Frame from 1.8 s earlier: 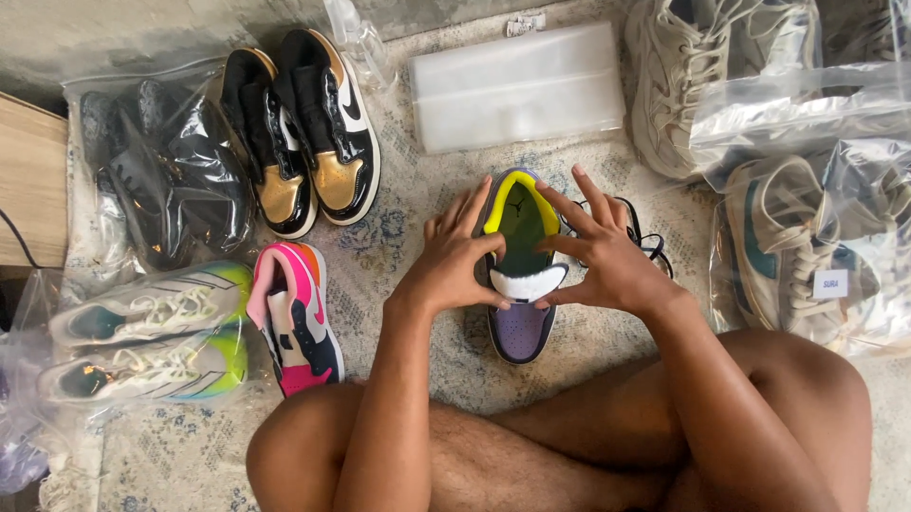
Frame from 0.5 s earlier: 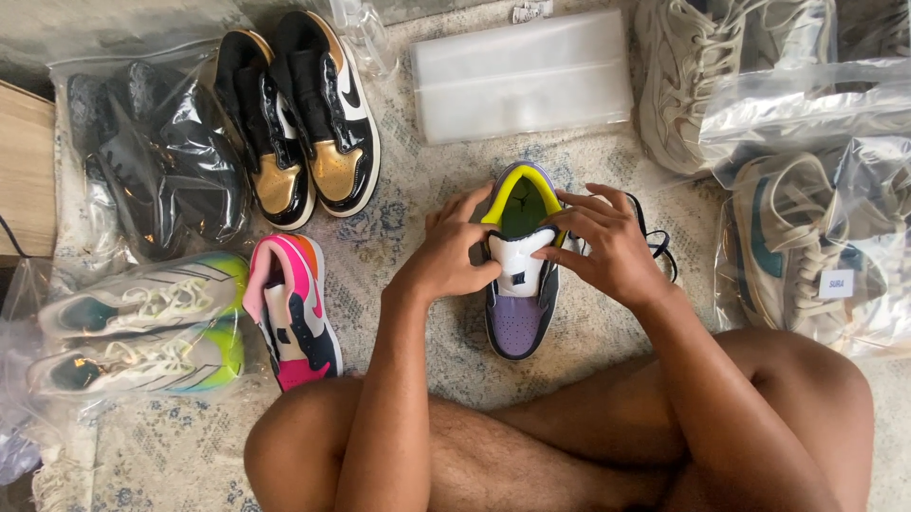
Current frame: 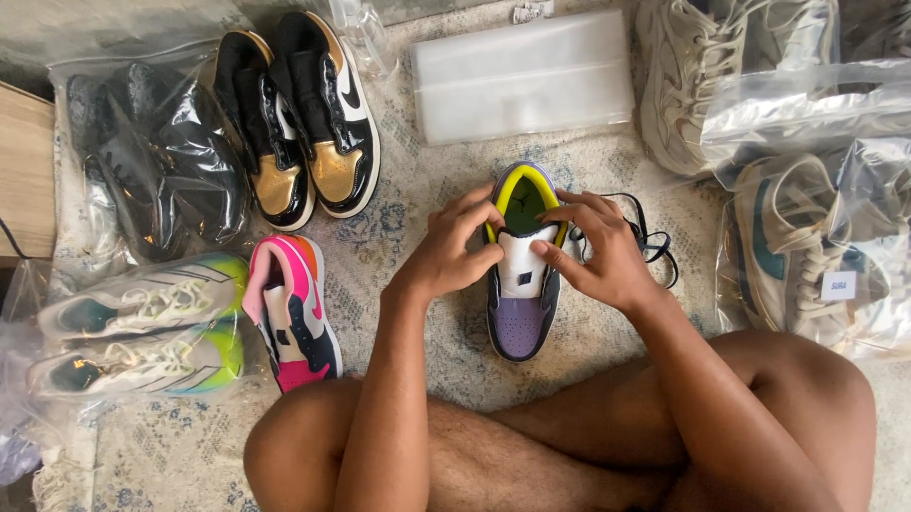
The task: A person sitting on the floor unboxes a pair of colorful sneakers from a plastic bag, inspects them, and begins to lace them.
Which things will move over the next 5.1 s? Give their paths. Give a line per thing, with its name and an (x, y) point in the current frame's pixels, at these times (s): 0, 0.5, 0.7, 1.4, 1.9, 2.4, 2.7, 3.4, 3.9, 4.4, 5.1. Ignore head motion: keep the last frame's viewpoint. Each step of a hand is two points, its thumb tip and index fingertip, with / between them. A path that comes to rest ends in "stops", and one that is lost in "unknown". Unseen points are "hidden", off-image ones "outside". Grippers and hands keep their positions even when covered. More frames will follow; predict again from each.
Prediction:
purple and white sneaker with yellow lining: (521, 263) (522, 260) (522, 260) (521, 262) (521, 264) (521, 262) (520, 263) (523, 264) (526, 261) (525, 260) (547, 243)
left hand: (507, 249)/(500, 234) (507, 245)/(497, 217) (527, 250)/(520, 215) (518, 229)/(515, 225) (508, 227)/(518, 216) (508, 225)/(514, 216) (508, 228)/(513, 216) (551, 258)/(537, 219) (553, 236)/(539, 223) (545, 250)/(531, 226) (515, 233)/(511, 213)
right hand: (538, 246)/(545, 221) (535, 232)/(551, 221) (533, 230)/(547, 219) (538, 221)/(541, 211) (538, 230)/(540, 214) (541, 233)/(540, 217) (546, 245)/(543, 220) (551, 242)/(548, 204) (581, 239)/(563, 183) (555, 238)/(572, 169) (580, 226)/(560, 208)

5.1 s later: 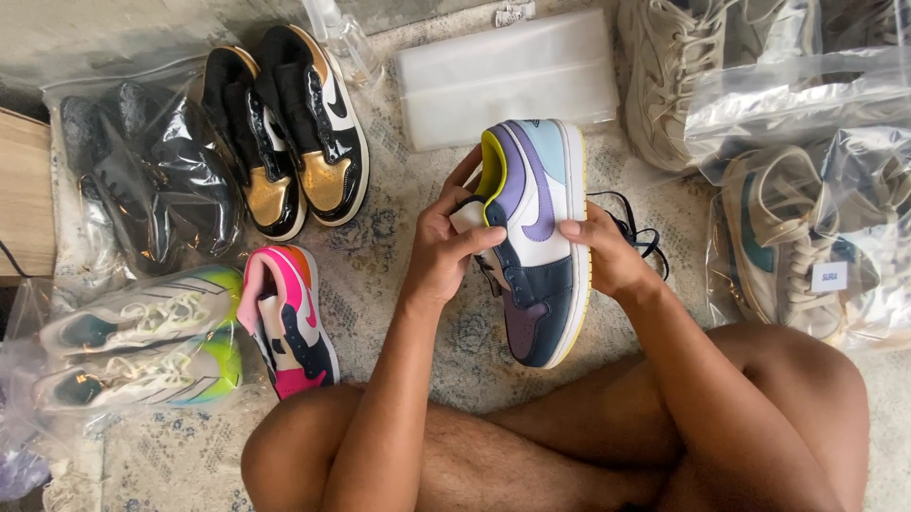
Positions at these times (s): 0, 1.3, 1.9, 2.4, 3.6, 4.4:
purple and white sneaker with yellow lining: (534, 245) (474, 193) (484, 201) (520, 215) (505, 243) (533, 243)
left hand: (498, 237)/(494, 218) (452, 218)/(451, 194) (439, 212)/(463, 192) (471, 227)/(487, 207) (527, 243)/(477, 209) (552, 232)/(514, 176)
right hand: (567, 227)/(548, 209) (482, 386)/(451, 341) (516, 295)/(538, 224) (659, 177)/(730, 109) (521, 233)/(519, 180) (529, 223)/(563, 166)

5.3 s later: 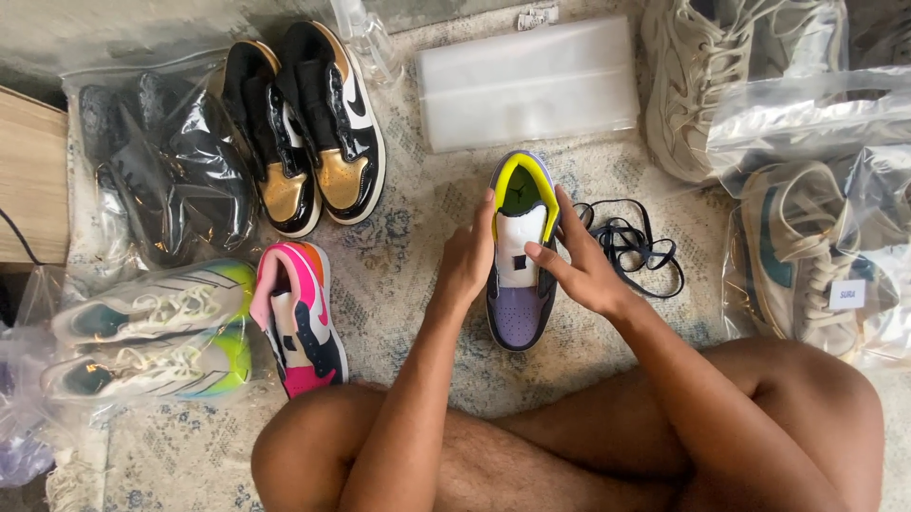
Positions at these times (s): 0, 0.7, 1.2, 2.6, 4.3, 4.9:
purple and white sneaker with yellow lining: (521, 252) (517, 253) (530, 261) (531, 273) stops
left hand: (500, 182)/(493, 221) (461, 176)/(477, 183) (520, 223)/(500, 202) (441, 412)/(474, 477) (404, 288)/(444, 273) (522, 207)/(510, 169)
right hand: (528, 246)/(559, 188) (548, 244)/(553, 183) (559, 229)/(567, 191) (564, 225)/(569, 195) (558, 234)/(563, 202) (548, 234)/(545, 175)

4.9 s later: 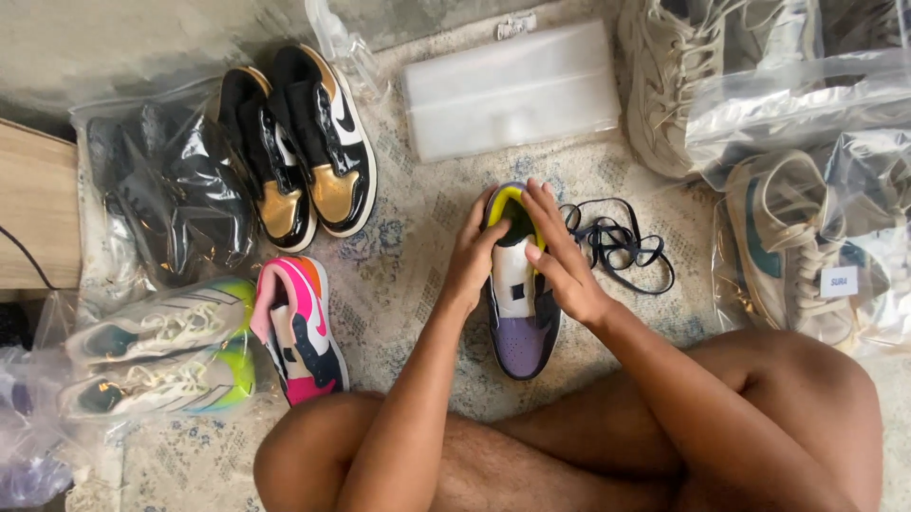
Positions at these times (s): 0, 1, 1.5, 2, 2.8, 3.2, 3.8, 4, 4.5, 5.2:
purple and white sneaker with yellow lining: (518, 282) (537, 249) (502, 252) (497, 254) (512, 255) (513, 253) (503, 260) stops
left hand: (505, 217)/(493, 182) (521, 212)/(512, 217) (467, 191)/(474, 211) (454, 186)/(470, 208) (512, 235)/(499, 199) (496, 238)/(500, 199) (497, 233)/(492, 222) (500, 230)/(488, 225) (502, 223)/(490, 229) (500, 222)/(489, 229)
right hand: (527, 242)/(522, 186) (557, 212)/(562, 176) (534, 245)/(544, 180) (529, 255)/(537, 187) (508, 266)/(532, 191) (519, 243)/(538, 196) (525, 232)/(522, 209) (524, 226)/(531, 228) (531, 219)/(530, 227) (497, 265)/(534, 218)

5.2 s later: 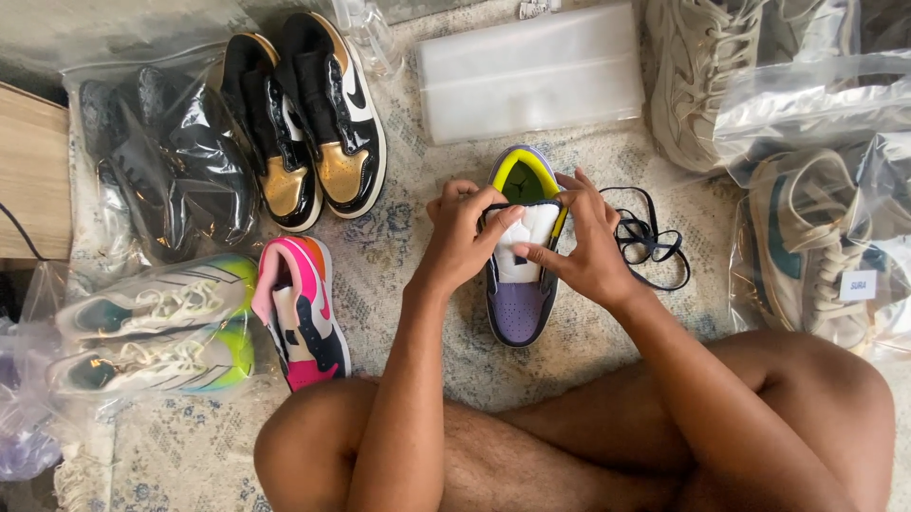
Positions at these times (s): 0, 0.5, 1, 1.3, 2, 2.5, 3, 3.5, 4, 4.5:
purple and white sneaker with yellow lining: (522, 247) (522, 246) (521, 245) (517, 252) (518, 251) (519, 252) (518, 253) (546, 257) (518, 269) (502, 237)
left hand: (518, 209)/(505, 216) (518, 210)/(505, 216) (518, 211)/(505, 219) (508, 206)/(502, 222) (512, 215)/(505, 218) (510, 203)/(496, 184) (492, 212)/(487, 210) (473, 204)/(505, 181) (488, 225)/(511, 200) (501, 210)/(504, 181)
right hand: (512, 255)/(553, 206) (512, 274)/(553, 206) (513, 259)/(554, 206) (516, 263)/(553, 211) (515, 262)/(550, 212) (526, 239)/(548, 217) (523, 248)/(540, 202) (607, 209)/(602, 150) (576, 309)/(555, 231) (515, 295)/(536, 231)

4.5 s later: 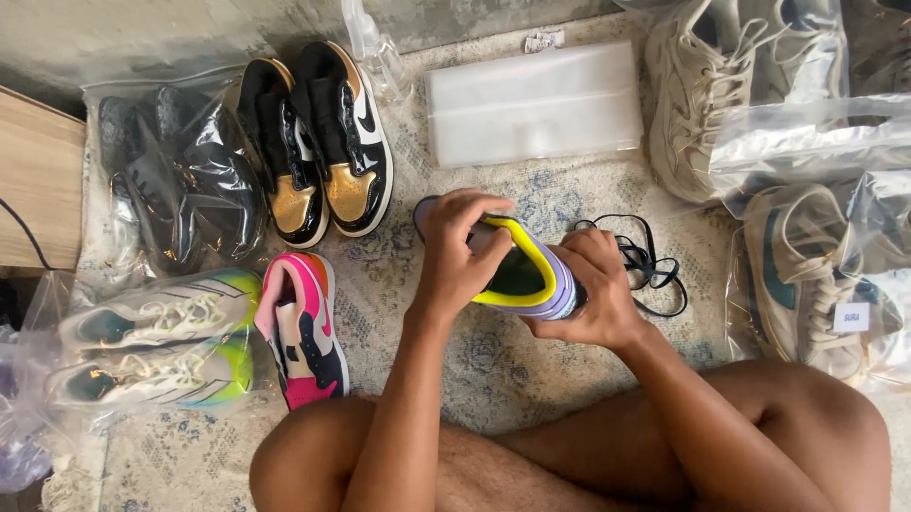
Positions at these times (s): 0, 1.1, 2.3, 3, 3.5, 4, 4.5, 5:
purple and white sneaker with yellow lining: (507, 260) (530, 257) (542, 279) (539, 277) (541, 279) (545, 270) (542, 286) (544, 288)
left hand: (506, 234)/(510, 207) (537, 239)/(490, 183) (528, 300)/(517, 264) (542, 240)/(533, 224) (537, 224)/(524, 247) (544, 229)/(545, 218) (525, 209)/(524, 248) (529, 215)/(529, 248)
right hand: (518, 317)/(540, 255) (564, 263)/(565, 260) (569, 261)/(562, 221) (561, 246)/(559, 235) (568, 225)/(570, 253) (567, 227)/(572, 219) (579, 226)/(578, 250) (587, 220)/(587, 250)

